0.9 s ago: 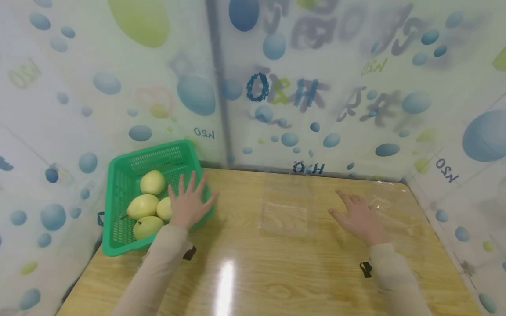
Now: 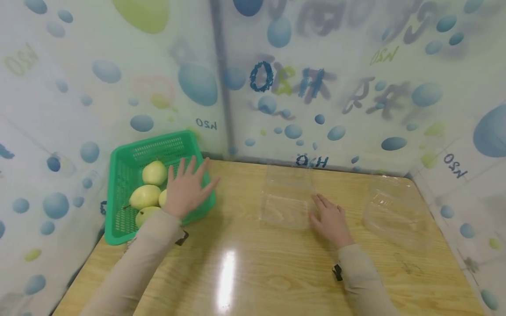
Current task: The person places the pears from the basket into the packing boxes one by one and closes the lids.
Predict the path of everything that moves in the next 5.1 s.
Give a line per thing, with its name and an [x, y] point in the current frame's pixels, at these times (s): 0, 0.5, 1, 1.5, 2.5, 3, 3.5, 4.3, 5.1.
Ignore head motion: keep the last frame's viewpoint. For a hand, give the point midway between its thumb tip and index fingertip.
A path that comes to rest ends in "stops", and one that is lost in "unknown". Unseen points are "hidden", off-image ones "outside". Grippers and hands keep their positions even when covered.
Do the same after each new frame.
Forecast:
round yellow-green pear: [164, 199] [164, 199] [164, 199] [164, 199] [164, 199] [177, 199] [177, 191] [178, 176] [190, 167]
left hand: [208, 169] [183, 165] [161, 164] [162, 167] [176, 190] [176, 197] unknown

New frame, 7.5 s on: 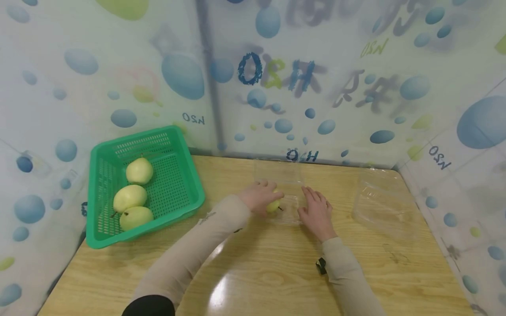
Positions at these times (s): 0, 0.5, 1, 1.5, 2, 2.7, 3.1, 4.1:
left hand: [272, 205] [267, 207] [267, 213] [272, 214] [272, 210] [263, 202] [258, 203] [225, 207]

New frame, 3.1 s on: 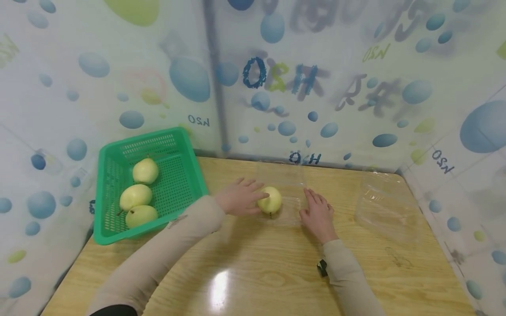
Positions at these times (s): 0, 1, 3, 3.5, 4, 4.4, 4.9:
oval yellow-green pear: [141, 217] [141, 217] hidden hidden [150, 205] [164, 191] [187, 172]
left hand: [261, 203] [228, 206] unknown

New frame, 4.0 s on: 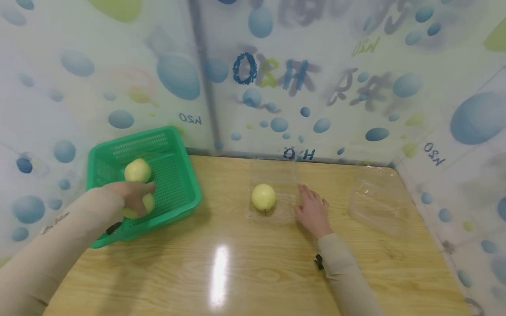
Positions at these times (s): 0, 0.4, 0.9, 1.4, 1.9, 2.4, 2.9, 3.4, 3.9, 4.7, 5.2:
oval yellow-green pear: [141, 205] [155, 191] [178, 171] [212, 164] [241, 165] [278, 178] [291, 191] [290, 198] [289, 201] stops
left hand: [145, 201] [160, 184] [181, 168] [215, 165] [242, 167] [279, 177] [292, 191] [294, 192] [292, 195] [273, 186] [248, 177]

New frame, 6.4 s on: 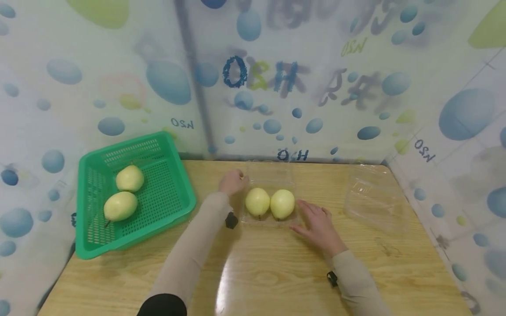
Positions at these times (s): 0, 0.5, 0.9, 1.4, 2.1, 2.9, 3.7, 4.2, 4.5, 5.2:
left hand: [241, 176] [240, 171] [240, 166] [241, 163] [246, 159] [246, 186] [249, 207] [248, 209] [248, 206] [243, 196]
right hand: [290, 214] [290, 210] [290, 209] [291, 209] [290, 209] [290, 209] [299, 207] [286, 207] [284, 208] [290, 204]

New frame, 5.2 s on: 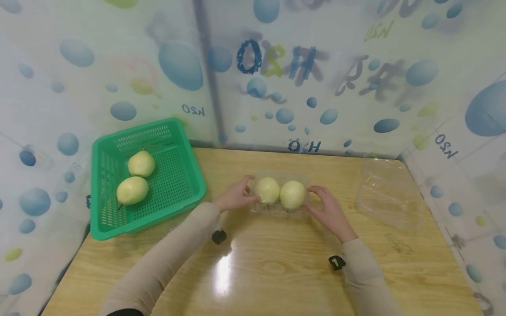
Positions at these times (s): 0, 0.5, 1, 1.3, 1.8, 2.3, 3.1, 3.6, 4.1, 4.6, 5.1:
round yellow-green pear: [267, 190] [267, 190] [267, 190] [267, 190] [267, 190] [267, 190] [267, 190] [267, 190] [258, 183] [243, 170] [234, 161]
oval yellow-green pear: [293, 195] [293, 195] [293, 195] [293, 195] [293, 195] [293, 195] [293, 195] [293, 195] [282, 186] [267, 174] [256, 163]
clear plastic clamshell box: [280, 194] [280, 194] [280, 194] [280, 194] [280, 194] [279, 194] [280, 194] [279, 193] [270, 186] [255, 174] [246, 164]
left hand: [253, 187] [253, 187] [252, 189] [252, 189] [252, 189] [246, 200] [247, 200] [247, 199] [228, 197] [220, 204] [219, 207]
right hand: [301, 197] [305, 201] [304, 202] [305, 202] [305, 202] [305, 201] [305, 201] [305, 200] [295, 193] [278, 180] [265, 173]

